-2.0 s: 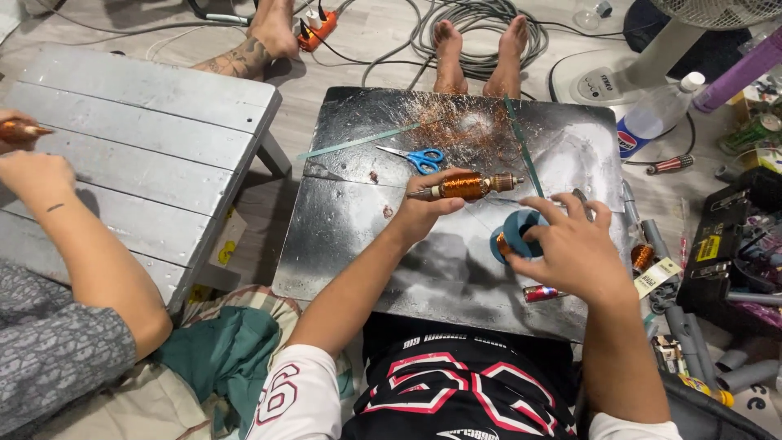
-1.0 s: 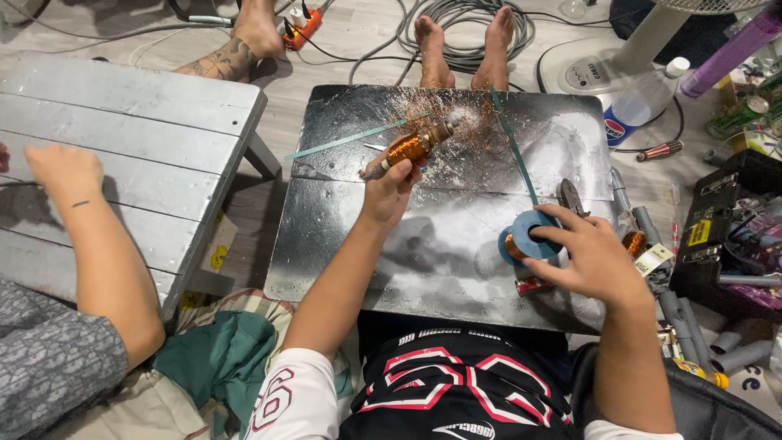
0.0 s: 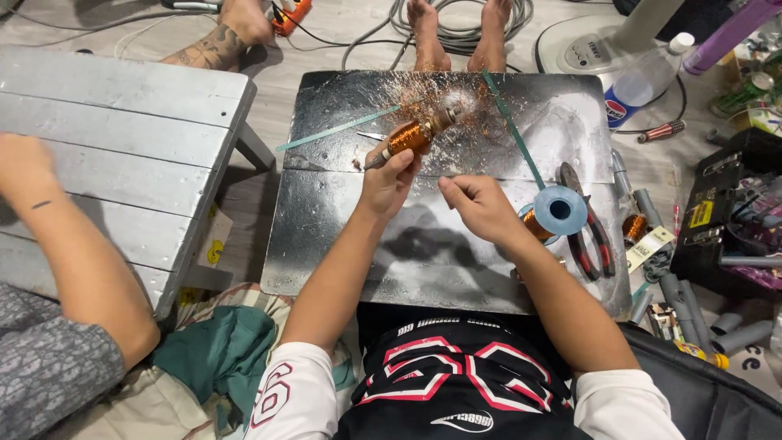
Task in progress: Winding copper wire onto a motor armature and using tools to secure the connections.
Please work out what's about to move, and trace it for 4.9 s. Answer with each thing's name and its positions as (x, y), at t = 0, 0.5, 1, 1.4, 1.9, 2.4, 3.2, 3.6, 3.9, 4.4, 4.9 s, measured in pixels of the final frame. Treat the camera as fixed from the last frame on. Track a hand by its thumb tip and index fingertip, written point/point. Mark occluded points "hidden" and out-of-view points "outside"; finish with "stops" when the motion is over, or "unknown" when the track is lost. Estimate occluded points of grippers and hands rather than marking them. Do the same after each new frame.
copper-wound motor armature: (411, 137) (438, 170) (461, 211) (452, 188) (449, 165) (451, 185) (455, 217) (455, 217) (459, 207) (479, 178) (486, 172)
left hand: (412, 150)/(410, 124) (438, 189)/(444, 151) (452, 231)/(467, 200) (456, 208)/(460, 178) (457, 181)/(451, 148) (450, 200)/(461, 169) (454, 217)/(469, 207) (460, 215)/(465, 206) (463, 207)/(464, 197) (466, 187)/(469, 172) (462, 177)/(474, 177)
right hand: (444, 179)/(451, 210) (478, 163)/(490, 190) (470, 173)/(479, 202) (464, 189)/(477, 199) (463, 183)/(463, 189) (470, 202)/(472, 236) (477, 225)/(466, 241) (472, 222)/(464, 233) (455, 217)/(455, 222) (481, 175)/(476, 199) (490, 172)/(491, 202)

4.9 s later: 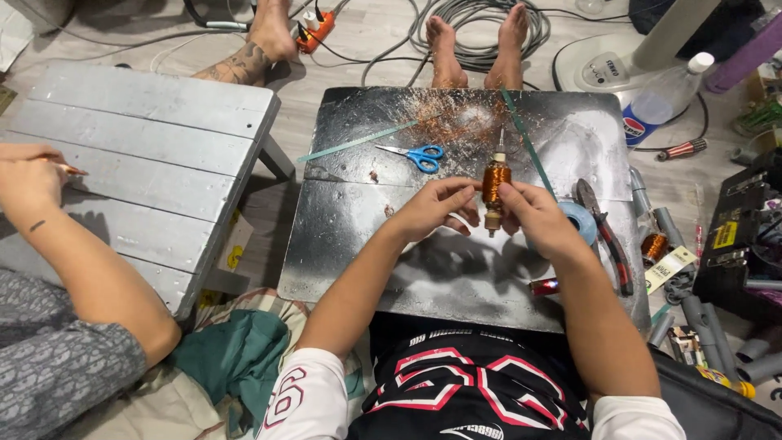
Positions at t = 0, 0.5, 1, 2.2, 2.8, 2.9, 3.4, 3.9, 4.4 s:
copper-wound motor armature: (496, 183) (492, 197) (491, 199) (491, 200) (487, 200) (488, 198) (486, 198) (488, 200) (497, 205)
left hand: (473, 187)/(484, 187) (480, 204)/(491, 183) (484, 194)/(495, 176) (486, 199)/(493, 183) (474, 187)/(484, 177) (475, 190)/(484, 177) (486, 207)/(488, 186) (494, 214)/(484, 184) (498, 216)/(491, 200)
right hand: (501, 182)/(502, 213) (493, 200)/(494, 219) (481, 204)/(498, 219) (486, 219)/(509, 225) (490, 216)/(502, 218) (492, 215)/(502, 217) (493, 216)/(499, 211) (495, 224)/(492, 210) (487, 213)/(494, 187)

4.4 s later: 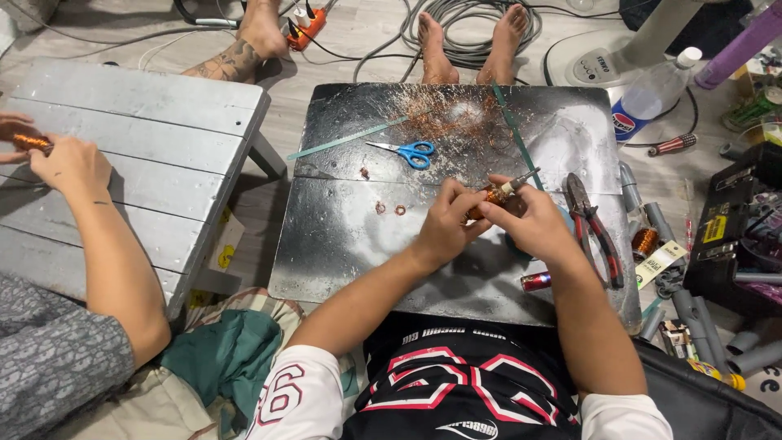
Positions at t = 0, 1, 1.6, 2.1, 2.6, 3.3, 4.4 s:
left hand: (493, 210)/(485, 194) (493, 222)/(489, 175) (496, 219)/(495, 189) (499, 223)/(494, 193) (502, 223)/(501, 189) (504, 223)/(502, 183) (497, 225)/(502, 184)
right hand: (482, 208)/(489, 181) (494, 212)/(496, 180) (490, 216)/(493, 176) (496, 220)/(502, 170) (495, 224)/(507, 160) (501, 210)/(518, 152) (500, 212)/(507, 175)

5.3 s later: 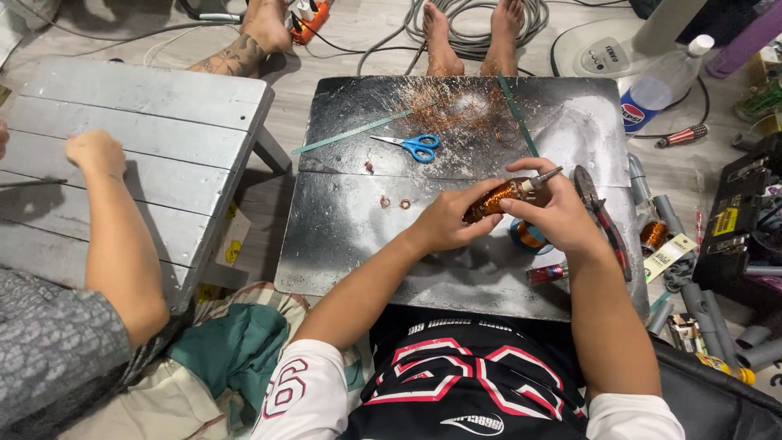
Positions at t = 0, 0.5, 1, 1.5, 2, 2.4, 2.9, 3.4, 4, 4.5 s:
copper-wound motor armature: (499, 199) (502, 204) (502, 202) (496, 202) (485, 192) (484, 192) (489, 194) (492, 196) stops
left hand: (500, 221)/(505, 181) (506, 226)/(511, 181) (505, 219)/(508, 181) (505, 215)/(502, 181) (491, 199)/(490, 172) (491, 199)/(498, 182) (500, 206)/(499, 182) (502, 217)/(496, 175) (497, 217)/(497, 181) (497, 219)/(498, 182)
right hand: (504, 208)/(511, 169) (504, 218)/(504, 166) (499, 216)/(508, 154) (497, 212)/(507, 151) (496, 217)/(501, 162) (491, 223)/(492, 179) (487, 196)/(490, 189) (487, 200)/(491, 186) (482, 207)/(492, 188) (485, 213)/(493, 191)

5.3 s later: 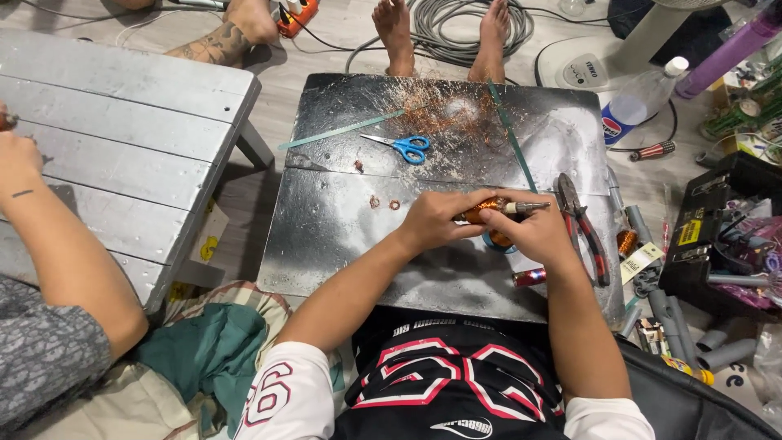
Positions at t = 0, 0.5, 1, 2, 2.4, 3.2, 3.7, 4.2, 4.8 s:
copper-wound motor armature: (486, 210) (485, 210) (493, 200) (495, 201) (491, 203) (499, 199) (495, 200) stops
left hand: (488, 228)/(492, 191) (484, 225)/(488, 190) (487, 214)/(490, 186) (491, 217)/(489, 181) (491, 219)/(496, 183) (449, 223)/(456, 157) (355, 72)/(319, 40) (356, 95)/(330, 65) (368, 117)/(362, 95)
right hand: (479, 219)/(486, 196) (477, 217)/(482, 200) (492, 205)/(497, 189) (491, 208)/(493, 188) (493, 213)/(495, 188) (493, 200)/(497, 187) (495, 206)/(495, 187) (494, 209)/(494, 189) (490, 212)/(492, 193)

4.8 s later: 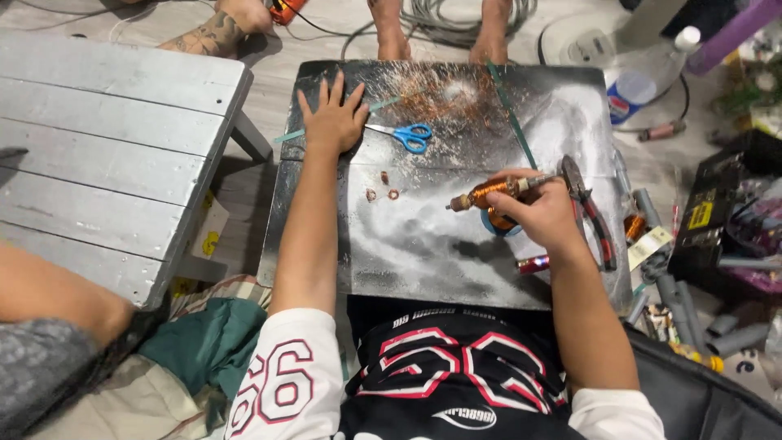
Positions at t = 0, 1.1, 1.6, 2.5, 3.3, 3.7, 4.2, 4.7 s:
copper-wound motor armature: (492, 193) (495, 194) (498, 192) (497, 193) (493, 186) (485, 173) (489, 173) (489, 165)
left hand: (366, 105)/(360, 83) (338, 94)/(320, 65) (353, 111)/(333, 85) (342, 101)/(324, 70) (491, 202)/(497, 171) (487, 190)/(486, 156) (492, 188)/(492, 163) (488, 182)/(488, 162)
right hand: (492, 200)/(493, 181) (494, 202)/(495, 183) (490, 200)/(498, 181) (487, 201)/(495, 184) (489, 191)/(493, 175) (480, 182)/(483, 168) (477, 191)/(479, 168) (484, 186)/(482, 147)

